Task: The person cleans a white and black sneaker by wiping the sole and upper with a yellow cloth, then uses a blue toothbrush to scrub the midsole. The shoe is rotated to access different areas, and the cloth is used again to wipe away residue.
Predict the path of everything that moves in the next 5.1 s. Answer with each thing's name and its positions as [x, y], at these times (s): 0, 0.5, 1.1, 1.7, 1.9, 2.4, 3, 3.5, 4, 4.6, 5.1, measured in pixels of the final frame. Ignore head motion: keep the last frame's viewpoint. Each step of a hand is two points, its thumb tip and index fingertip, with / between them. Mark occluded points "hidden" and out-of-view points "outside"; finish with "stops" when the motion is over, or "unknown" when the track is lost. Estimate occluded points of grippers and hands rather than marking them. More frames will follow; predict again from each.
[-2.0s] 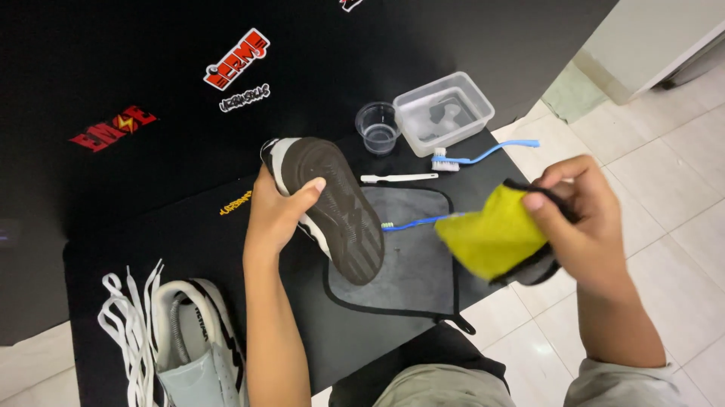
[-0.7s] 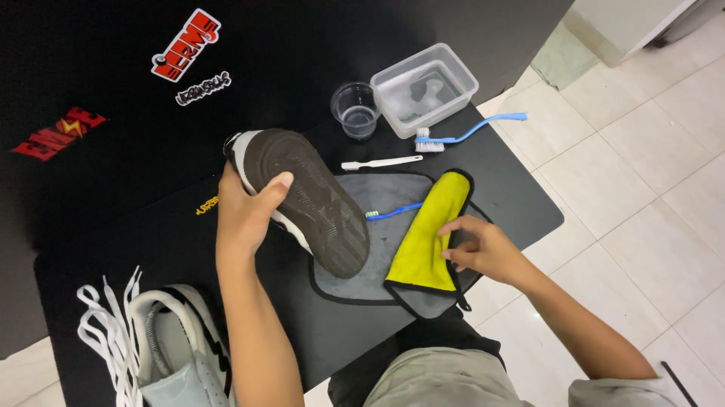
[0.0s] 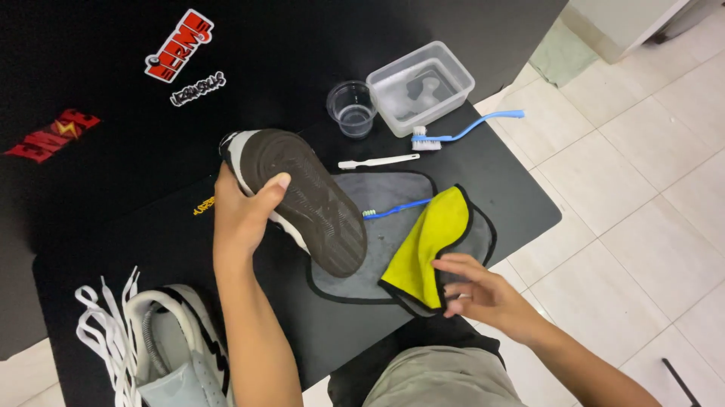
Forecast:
white and black sneaker with dark sole: [297, 200] [295, 202] [295, 201] [296, 198] [296, 197] [296, 198] [296, 198] [293, 201] [298, 203] [307, 202] [310, 206]
yellow and gray cloth: [436, 249] [434, 258] [440, 257] [450, 248] [452, 246] [457, 238] [465, 229] [458, 234] [357, 222] [360, 230] [357, 237]
left hand: [283, 178]/[264, 152] [291, 180]/[255, 147] [287, 178]/[253, 148] [281, 177]/[262, 150] [280, 176]/[260, 147] [281, 177]/[262, 148] [290, 177]/[254, 147] [292, 182]/[259, 151] [311, 182]/[268, 152] [322, 177]/[272, 145] [327, 188]/[266, 143]
right hand: [451, 306]/[435, 265] [467, 234]/[483, 226] [478, 241]/[489, 217] [443, 295]/[435, 279] [454, 273]/[450, 263] [438, 271]/[443, 264] [478, 226]/[483, 209] [449, 235]/[478, 219] [351, 232]/[362, 215] [355, 224]/[359, 221] [360, 235]/[362, 233]

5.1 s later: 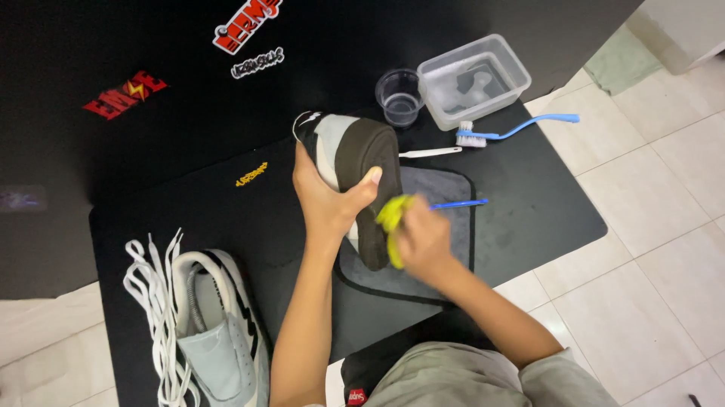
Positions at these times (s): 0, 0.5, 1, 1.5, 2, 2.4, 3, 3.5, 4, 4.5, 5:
white and black sneaker with dark sole: [357, 188] [352, 187] [348, 185] [349, 185] [350, 186] [346, 185] [341, 182] [343, 182] [342, 184] stops
yellow and gray cloth: [393, 225] [390, 241] [400, 229] [384, 234] [404, 219] [404, 230] [370, 262] [376, 240] [392, 241] [383, 251] [335, 189]
left hand: [376, 171]/[321, 120] [368, 170]/[318, 122] [364, 166]/[314, 119] [360, 162]/[315, 120] [365, 165]/[320, 124] [360, 161]/[314, 119] [346, 151]/[307, 119] [349, 154]/[307, 121] [342, 148]/[303, 117] [327, 144]/[305, 118] [302, 132]/[296, 122]
right hand: [396, 224]/[399, 222] [388, 244]/[391, 239] [399, 223]/[404, 218] [377, 247]/[390, 238] [399, 214]/[408, 212] [401, 225]/[406, 220] [374, 273]/[378, 271] [389, 248]/[377, 242] [393, 252]/[388, 255] [401, 256]/[390, 251] [346, 198]/[342, 195]

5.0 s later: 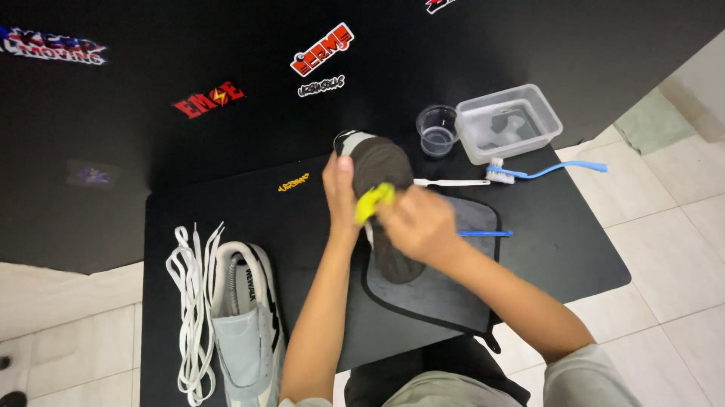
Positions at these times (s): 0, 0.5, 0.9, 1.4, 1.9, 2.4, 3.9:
white and black sneaker with dark sole: [381, 203] [382, 207] [388, 207] [396, 209] [405, 233] [392, 226] [386, 266]
yellow and gray cloth: [375, 202] [408, 196] [402, 200] [477, 195] [542, 201] [544, 214] [544, 214]
dark blue toothbrush: [476, 234] [476, 234] [476, 234] [476, 234] [476, 234] [492, 212] [521, 101]
left hand: [354, 149]/[346, 140] [360, 153]/[370, 150] [356, 159]/[374, 159] [363, 158]/[379, 155] [419, 188]/[397, 180] [409, 193]/[374, 164] [391, 217]/[377, 226]
right hand: [385, 211]/[382, 208] [415, 200]/[415, 182] [413, 204]/[409, 192] [483, 195]/[490, 191] [515, 211]/[536, 200] [484, 222]/[484, 220] [541, 107]/[541, 114]

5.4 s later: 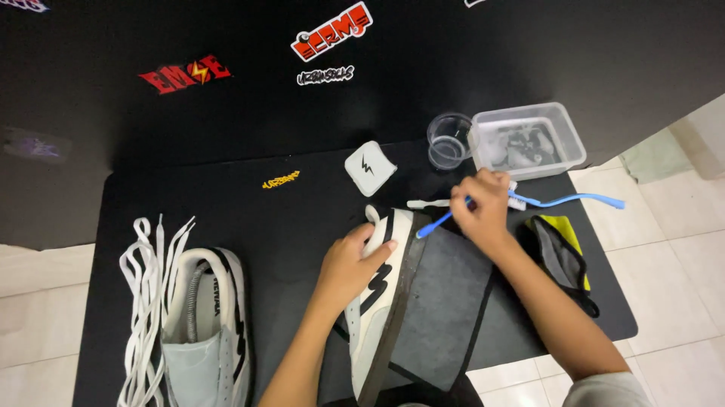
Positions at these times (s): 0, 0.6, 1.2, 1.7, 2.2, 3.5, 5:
dark blue toothbrush: [451, 213] [445, 222] [425, 248] [448, 208] [459, 198] [421, 249] [421, 243]
right hand: [452, 192]/[459, 202] [441, 203]/[448, 209] [423, 223]/[436, 235] [453, 191]/[461, 202] [471, 176]/[480, 196] [423, 241]/[430, 248] [430, 231]/[440, 245]

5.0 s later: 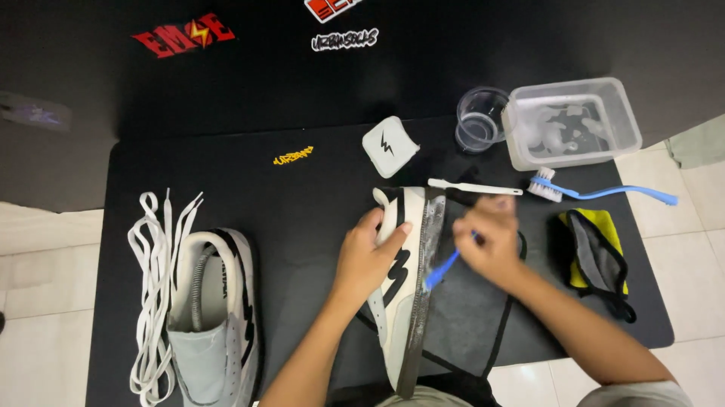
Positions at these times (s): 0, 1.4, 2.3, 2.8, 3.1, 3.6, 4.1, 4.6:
dark blue toothbrush: [453, 259] [443, 314] [460, 280] [449, 283] [458, 263] [449, 273] [434, 318] [439, 312]
right hand: [455, 223]/[465, 238] [432, 276]/[451, 289] [458, 244]/[476, 262] [445, 250]/[459, 262] [455, 231]/[471, 245] [443, 243]/[454, 251] [426, 282]/[438, 293] [431, 278]/[442, 287]

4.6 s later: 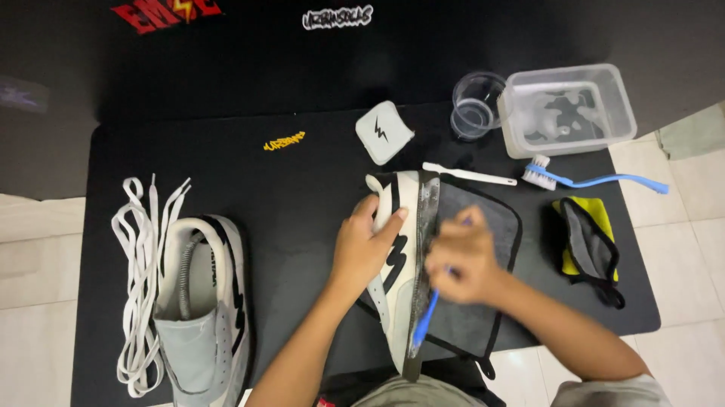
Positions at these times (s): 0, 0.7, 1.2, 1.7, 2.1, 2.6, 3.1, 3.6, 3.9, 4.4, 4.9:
dark blue toothbrush: [434, 300] [429, 330] [435, 334] [448, 290] [448, 282] [440, 285] [430, 320] [441, 279] [429, 322] [432, 314] [439, 284]
left hand: [402, 212]/[386, 217] [401, 213]/[386, 217] [402, 212]/[381, 224] [403, 212]/[386, 214] [403, 211]/[384, 206] stops
right hand: [425, 266]/[437, 275] [426, 285]/[438, 294] [438, 302]/[458, 315] [446, 269]/[469, 282] [445, 257]/[468, 270] [435, 251]/[445, 256] [425, 275]/[435, 283] [434, 247]/[443, 257] [423, 277]/[434, 285] [427, 274]/[439, 283] [435, 249]/[444, 259]

